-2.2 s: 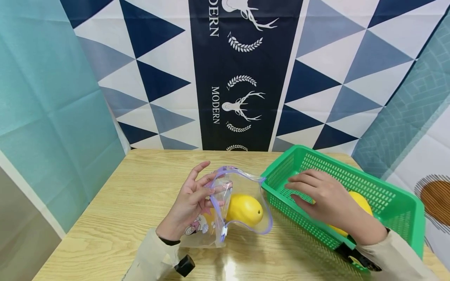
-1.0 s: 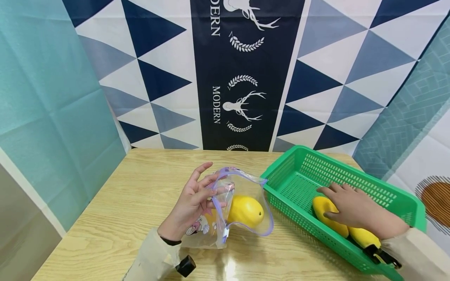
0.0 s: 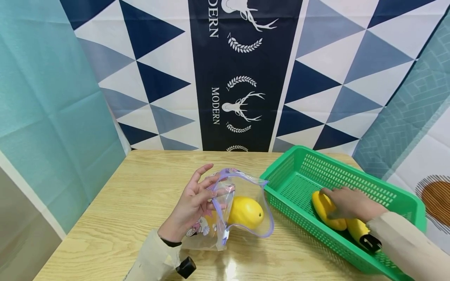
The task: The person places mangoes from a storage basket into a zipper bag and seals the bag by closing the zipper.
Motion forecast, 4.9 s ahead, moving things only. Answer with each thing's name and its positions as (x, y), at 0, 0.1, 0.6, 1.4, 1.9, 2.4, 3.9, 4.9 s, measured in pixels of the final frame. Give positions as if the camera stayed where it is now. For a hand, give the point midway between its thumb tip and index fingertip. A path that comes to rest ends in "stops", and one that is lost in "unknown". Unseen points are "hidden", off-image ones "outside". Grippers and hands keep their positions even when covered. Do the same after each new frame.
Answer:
small orange-yellow mango: (328, 211) (327, 209) (316, 197) (316, 197) (314, 195) (300, 192) (301, 181) (301, 181)
right hand: (332, 207) (330, 205) (323, 198) (325, 197) (325, 195) (323, 189) (312, 182) (314, 179)

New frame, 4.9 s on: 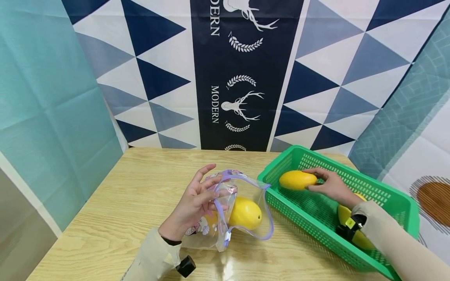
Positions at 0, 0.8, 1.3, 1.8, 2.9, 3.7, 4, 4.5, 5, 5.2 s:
small orange-yellow mango: (298, 180) (301, 168) (300, 164) (292, 166) (279, 188) (259, 212) (256, 211) (246, 210) (230, 213) (212, 226)
right hand: (311, 179) (316, 168) (317, 165) (311, 168) (303, 191) (282, 211) (276, 212) (261, 210) (246, 210) (246, 208)

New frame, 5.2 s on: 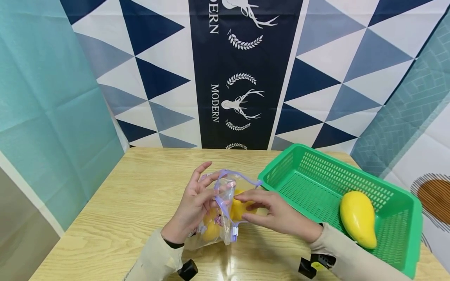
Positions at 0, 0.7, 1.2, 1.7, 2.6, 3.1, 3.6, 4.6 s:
small orange-yellow mango: (212, 226) (205, 233) stops
large long yellow mango: (358, 219) (358, 219) (358, 219) (358, 219) (358, 219) (357, 217) (355, 211) (339, 186)
right hand: (246, 208) (269, 202) (292, 191) (314, 179) (349, 193) (347, 205) (355, 206) (350, 185)

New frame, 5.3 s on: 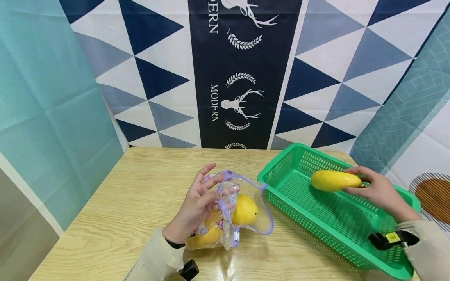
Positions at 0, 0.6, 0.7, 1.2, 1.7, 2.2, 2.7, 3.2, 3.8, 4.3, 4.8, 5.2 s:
large long yellow mango: (336, 180) (331, 176) (328, 175) (317, 173) (310, 172) (299, 176) (299, 184) (284, 196) (266, 208) (257, 205) (244, 204) (233, 201)
right hand: (351, 180) (349, 178) (348, 177) (338, 176) (333, 176) (328, 183) (330, 190) (319, 201) (295, 208) (281, 208) (264, 206) (252, 207)

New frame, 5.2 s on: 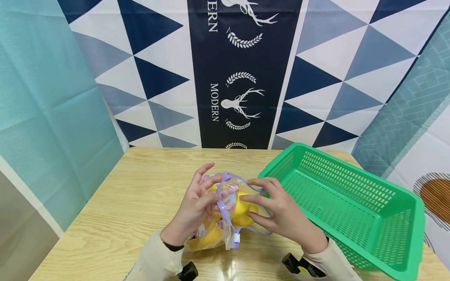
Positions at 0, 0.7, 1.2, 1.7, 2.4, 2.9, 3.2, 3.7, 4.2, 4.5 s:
clear zipper bag with purple seal: (226, 213) (224, 212) (224, 211) (225, 210) (226, 210) (227, 207) (229, 205) (233, 201) (234, 198) (234, 198)
small orange-yellow mango: (206, 237) (205, 236) (204, 235) (203, 235) (205, 236) (209, 237) (211, 237) (220, 238) (224, 235) (224, 234)
large long yellow mango: (231, 201) (226, 200) (224, 199) (221, 199) (220, 200) (219, 199) (219, 198) (223, 197) (226, 194) (227, 193)
large yellow mango with dark stem spot: hidden (244, 212) (243, 211) (241, 210) (241, 208) (242, 198) (243, 195) (246, 191) stops
left hand: (225, 178) (223, 177) (221, 176) (220, 175) (219, 174) (216, 172) (214, 170) (208, 167) (203, 165) (203, 165)
right hand: (252, 208) (264, 202) (274, 201) (265, 213) (268, 206) (272, 189) (273, 185) (272, 175) (269, 166) (269, 166)

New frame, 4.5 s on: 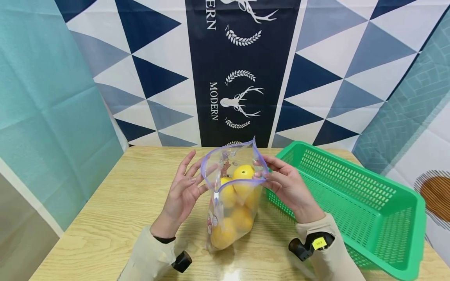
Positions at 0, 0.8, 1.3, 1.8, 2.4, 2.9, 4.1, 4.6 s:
small orange-yellow mango: (224, 233) (221, 229) (217, 226) (211, 221) (205, 216) (201, 214) (205, 218) (205, 218)
large yellow mango with dark stem spot: (245, 187) (248, 186) (249, 187) (250, 187) (248, 191) (251, 198) (259, 208) (259, 208)
small orange-yellow mango: (241, 219) (241, 216) (239, 216) (235, 215) (229, 215) (225, 218) (229, 228) (229, 228)
left hand: (202, 165) (222, 191) (219, 186) (208, 178) (201, 170) (195, 167) stops
right hand: (268, 165) (272, 161) (273, 160) (285, 156) (284, 152) (289, 158) (295, 167) (296, 160)

